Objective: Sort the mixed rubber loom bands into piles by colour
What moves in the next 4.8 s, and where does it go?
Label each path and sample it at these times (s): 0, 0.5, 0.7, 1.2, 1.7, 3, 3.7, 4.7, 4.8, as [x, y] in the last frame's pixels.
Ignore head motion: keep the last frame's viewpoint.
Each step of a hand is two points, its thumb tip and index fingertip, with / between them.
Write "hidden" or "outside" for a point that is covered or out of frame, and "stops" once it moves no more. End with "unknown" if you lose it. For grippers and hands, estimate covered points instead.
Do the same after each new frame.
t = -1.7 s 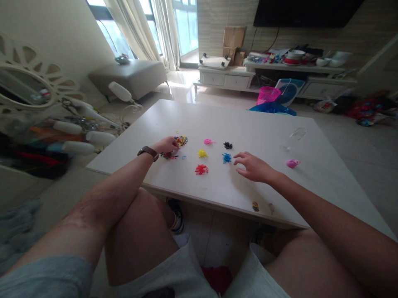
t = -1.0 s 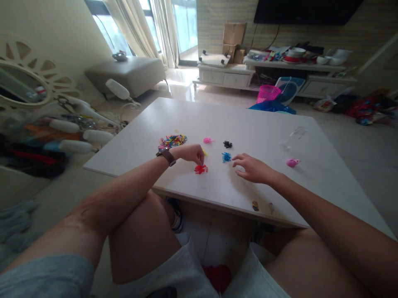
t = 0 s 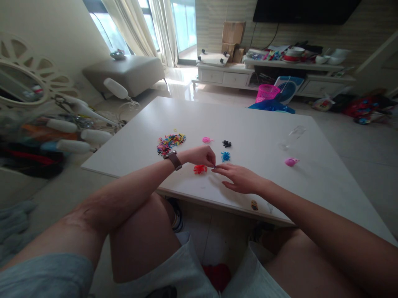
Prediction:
left hand: [213, 168]/[214, 168] [205, 150]/[206, 150] [189, 139]/[190, 139] [178, 145]/[177, 144] [173, 159]/[173, 157] [217, 163]/[220, 160] [210, 160]/[213, 158] [199, 155]/[200, 153] [195, 148]/[197, 147]
right hand: [224, 183]/[211, 172] [233, 168]/[227, 160] [234, 167]/[228, 159] [237, 163]/[232, 159] [239, 163]/[235, 162] [228, 175]/[214, 164] [231, 167]/[221, 159] [229, 154]/[227, 146] [231, 153]/[229, 146]

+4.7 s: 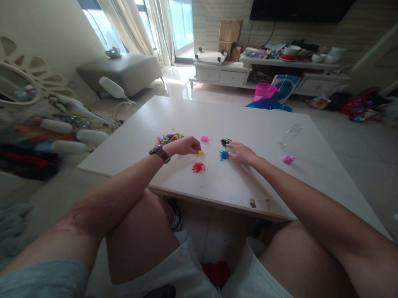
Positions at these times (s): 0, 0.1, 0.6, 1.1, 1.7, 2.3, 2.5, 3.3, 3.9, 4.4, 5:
left hand: [198, 154]/[199, 152] [194, 148]/[195, 146] [175, 136]/[174, 136] [173, 134]/[171, 134] [173, 144]/[172, 142] [178, 142]/[176, 140] [179, 140]/[175, 139] [177, 145]/[176, 144] [177, 146]/[175, 145] [177, 144]/[177, 142] [178, 144]/[179, 141]
right hand: [228, 153]/[225, 145] [229, 151]/[227, 144] [237, 155]/[235, 146] [229, 151]/[228, 144] [239, 165]/[237, 152] stops

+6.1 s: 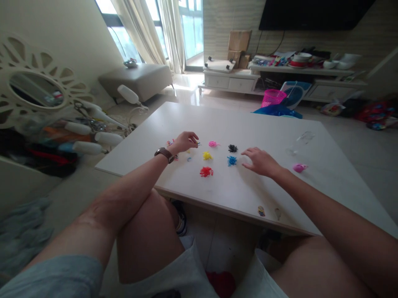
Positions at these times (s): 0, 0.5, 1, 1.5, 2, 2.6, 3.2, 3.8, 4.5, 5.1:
yellow loom band: hidden hidden [217, 149] [218, 151] [220, 153] [209, 154] [209, 155] [208, 155] [210, 155] hidden
blue loom band: hidden hidden hidden [220, 153] [224, 155] [233, 156] [235, 159] [233, 159] [235, 158] hidden
left hand: [199, 148]/[198, 142] [222, 156]/[223, 150] [217, 152]/[215, 148] [218, 155]/[217, 151] [221, 154]/[220, 153] [207, 155]/[209, 154] [206, 156]/[210, 154] [207, 154]/[209, 153] [209, 158]/[210, 154] [197, 143]/[199, 142]
right hand: [242, 163]/[240, 156] [230, 169]/[222, 159] [234, 157]/[232, 148] [229, 159]/[224, 153] [228, 163]/[222, 156] [235, 162]/[230, 156] [237, 165]/[232, 159] stops

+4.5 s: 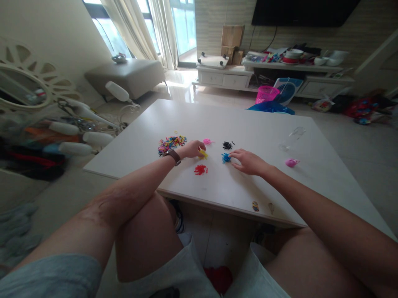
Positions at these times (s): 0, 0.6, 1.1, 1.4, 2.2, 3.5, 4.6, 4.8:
left hand: [204, 156]/[205, 152] [192, 141]/[193, 140] unknown
right hand: [232, 164]/[227, 159] [233, 163]/[229, 158] [234, 163]/[229, 159] [234, 164]/[229, 160] [234, 165]/[229, 163] [235, 167]/[230, 166] stops

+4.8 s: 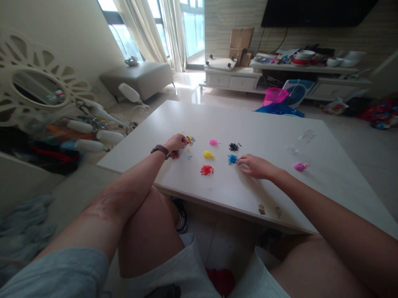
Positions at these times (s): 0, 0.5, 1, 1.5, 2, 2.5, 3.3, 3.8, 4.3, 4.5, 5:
left hand: [187, 145]/[186, 146] [185, 145]/[186, 145] [189, 146]/[189, 147] [189, 150]/[188, 150] [202, 148]/[201, 149] [227, 163]/[226, 157] [224, 163]/[226, 155] [207, 153]/[207, 150] [226, 169]/[227, 166] [233, 172]/[232, 170] [230, 171]/[229, 171]
right hand: [241, 169]/[237, 168] [241, 169]/[237, 169] [241, 171]/[237, 171] [241, 171]/[237, 169] [242, 175]/[236, 173] [236, 168]/[232, 161] [239, 164]/[235, 168] [240, 165]/[236, 169] [237, 167]/[234, 170] [238, 167]/[232, 170] [236, 168]/[232, 172]

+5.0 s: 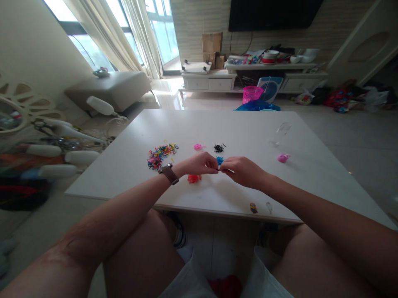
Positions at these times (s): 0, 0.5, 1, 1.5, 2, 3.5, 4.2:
light blue loom band: [176, 166] [176, 166] [176, 166] [176, 166] [176, 166] [177, 165] [218, 171]
red loom band: [219, 171] [219, 171] [207, 170] [196, 172] hidden hidden hidden
black loom band: [221, 170] [221, 170] [221, 165] [222, 164] [231, 154] hidden hidden
left hand: [218, 174]/[217, 174] [217, 175]/[216, 175] [203, 172]/[203, 173] [192, 172]/[195, 172] [186, 156]/[187, 158] [178, 167]/[178, 165] [219, 176]/[222, 167]
right hand: [223, 170]/[220, 175] [223, 170]/[220, 176] [224, 164]/[220, 168] [225, 164]/[222, 168] [236, 156]/[232, 157] [239, 151]/[236, 152] [222, 176]/[220, 175]

